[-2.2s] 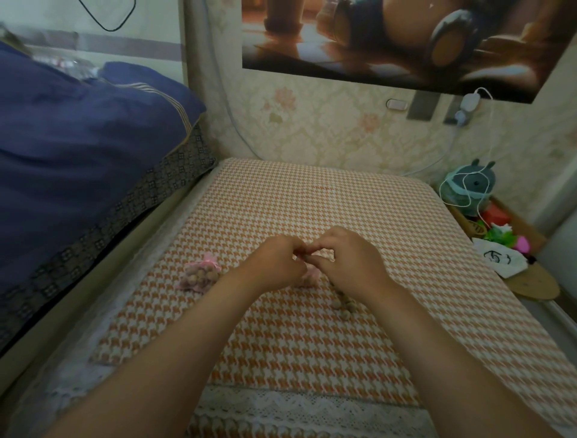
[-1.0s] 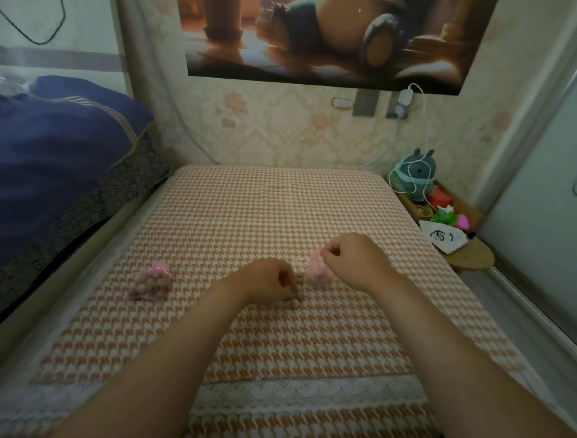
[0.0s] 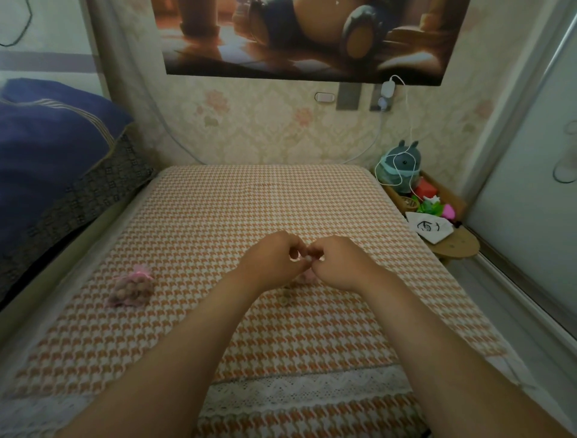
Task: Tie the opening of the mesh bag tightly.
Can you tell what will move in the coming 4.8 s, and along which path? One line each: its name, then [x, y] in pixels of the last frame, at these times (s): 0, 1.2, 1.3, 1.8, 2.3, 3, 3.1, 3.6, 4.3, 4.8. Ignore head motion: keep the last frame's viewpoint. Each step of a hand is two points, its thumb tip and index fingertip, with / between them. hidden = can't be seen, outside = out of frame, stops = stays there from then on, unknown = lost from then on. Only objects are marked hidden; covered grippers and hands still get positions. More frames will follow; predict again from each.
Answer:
pink mesh drawstring bag: [307, 272] [304, 270] [303, 269] [310, 271] [306, 268] [302, 268] [304, 270] [310, 270] [270, 262] [253, 275]
left hand: [311, 258]/[307, 256] [287, 261]/[289, 254] [296, 250]/[297, 244] [313, 256]/[311, 247] [284, 274]/[288, 274] [297, 244]/[294, 241] [307, 246]/[305, 244] [313, 254]/[313, 253] [260, 240]/[265, 249] [247, 256]/[254, 255]
right hand: [301, 267]/[305, 265] [314, 257]/[302, 251] [314, 256]/[304, 250] [314, 259]/[309, 257] [316, 247]/[305, 249] [311, 253]/[304, 249] [312, 254]/[303, 251] [318, 254]/[306, 258] [294, 242]/[283, 237] [282, 281]/[282, 279]

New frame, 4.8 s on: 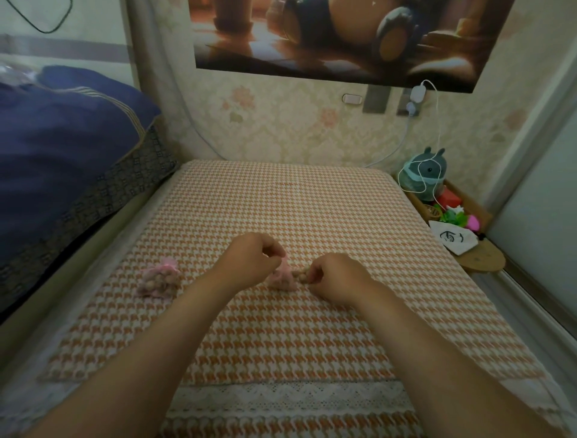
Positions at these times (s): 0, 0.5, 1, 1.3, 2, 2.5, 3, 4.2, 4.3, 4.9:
left hand: [277, 256]/[284, 256] [269, 260]/[281, 263] [272, 252]/[277, 265] [270, 250]/[275, 260] [263, 259]/[275, 248] [273, 260]/[281, 260] [282, 265]/[274, 263] [279, 277]/[282, 256] [277, 276]/[279, 262] [275, 253]/[276, 261]
right hand: [310, 283]/[308, 282] [273, 247]/[279, 243] [284, 254]/[277, 251] [303, 250]/[293, 247] [287, 241]/[285, 237] [275, 254]/[268, 254] [290, 257]/[290, 257] [283, 271]/[284, 269] [282, 271]/[282, 272] [308, 266]/[302, 262]

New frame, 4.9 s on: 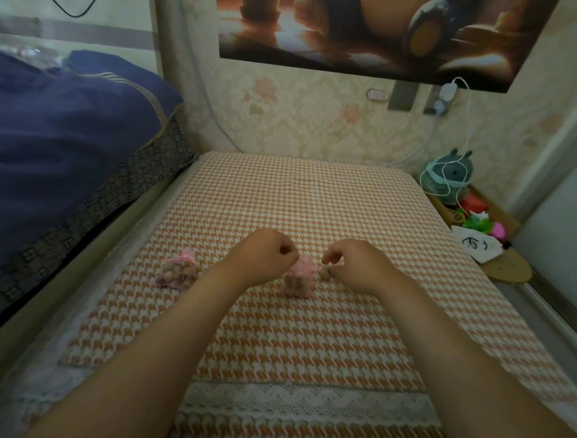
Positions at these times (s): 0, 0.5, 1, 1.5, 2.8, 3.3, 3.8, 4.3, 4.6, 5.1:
left hand: [297, 251]/[297, 260] [293, 257]/[304, 254] [296, 257]/[306, 256] [292, 251]/[300, 249] [297, 256]/[305, 253] [297, 257]/[306, 250] [297, 257]/[306, 253] [289, 258]/[305, 254] [295, 262]/[304, 241] [303, 281]/[299, 266]
right hand: [329, 266]/[323, 262] [319, 253]/[315, 251] [297, 254]/[295, 250] [335, 262]/[329, 254] [304, 256]/[292, 255] [326, 262]/[316, 251] [315, 241]/[311, 233] [304, 255]/[294, 254] [306, 264]/[300, 263] [302, 266]/[295, 261]

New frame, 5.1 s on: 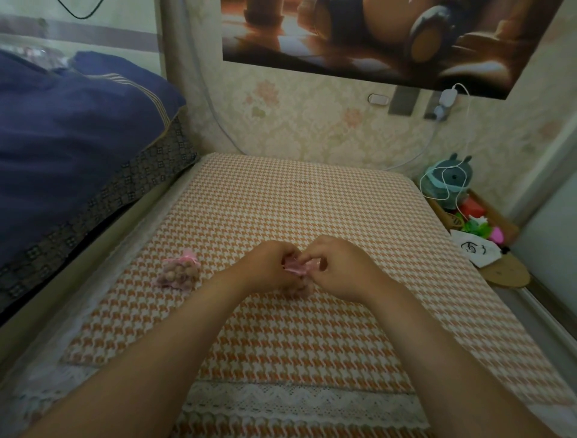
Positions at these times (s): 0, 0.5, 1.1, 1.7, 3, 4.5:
pink mesh drawstring bag: [298, 276] [298, 276] [298, 279] [299, 278] [286, 269] [288, 291]
left hand: [303, 283]/[300, 268] [301, 281]/[305, 265] [301, 282]/[305, 265] [300, 276]/[305, 258] [254, 246]/[252, 267] [298, 262]/[294, 285]
right hand: [303, 267]/[296, 263] [304, 266]/[296, 263] [297, 271]/[294, 268] [303, 264]/[302, 250] [323, 262]/[324, 273] [297, 255]/[299, 267]

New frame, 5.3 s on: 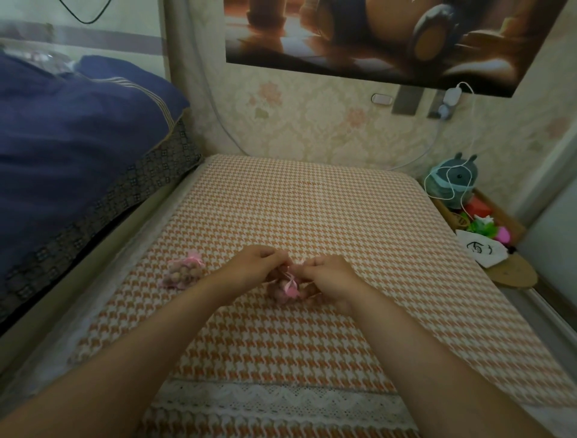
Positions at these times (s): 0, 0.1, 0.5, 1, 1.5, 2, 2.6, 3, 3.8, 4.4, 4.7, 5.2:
pink mesh drawstring bag: [286, 288] [286, 289] [285, 276] [280, 270] [276, 271] [285, 272] [285, 273] [287, 274] [290, 276] stops
left hand: [289, 256]/[295, 269] [292, 272]/[293, 267] [282, 275]/[277, 266] [279, 258]/[271, 264] [276, 264]/[270, 269] [281, 270]/[285, 265] [284, 263]/[291, 264] [286, 263]/[293, 261] [286, 266]/[292, 258] [287, 269]/[286, 270] [283, 270]/[283, 270] [288, 266]/[287, 264]
right hand: [287, 269]/[294, 275] [289, 268]/[293, 276] [299, 261]/[297, 269] [284, 261]/[287, 266] [278, 256]/[282, 265] [284, 254]/[282, 266] [287, 258]/[284, 256] [292, 250]/[289, 249] [297, 263]/[289, 265] [292, 262]/[285, 265] [294, 263]/[284, 263] [294, 261]/[292, 270]

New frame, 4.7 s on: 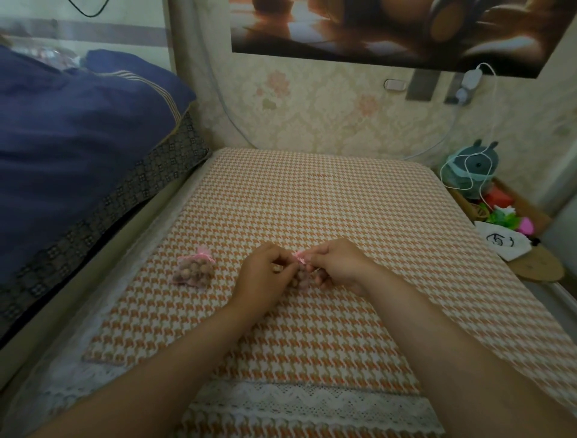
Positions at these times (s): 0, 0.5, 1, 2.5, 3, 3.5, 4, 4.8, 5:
pink mesh drawstring bag: [302, 271] [303, 274] [307, 276] [309, 280] [307, 282] [306, 279] [300, 278] [301, 270] [298, 270]
left hand: [295, 266]/[295, 265] [300, 261]/[299, 259] [304, 259]/[305, 265] [304, 263]/[310, 260] [306, 264]/[307, 263] [297, 264]/[298, 265] [285, 264]/[293, 275] [280, 259]/[285, 269] [275, 258]/[279, 267]
right hand: [306, 258]/[295, 258] [306, 256]/[304, 266] [307, 251]/[301, 258] [308, 260]/[306, 262] [309, 265]/[307, 270] [310, 266]/[308, 270] [312, 270]/[308, 277] [316, 268]/[314, 274] [319, 272]/[316, 278]

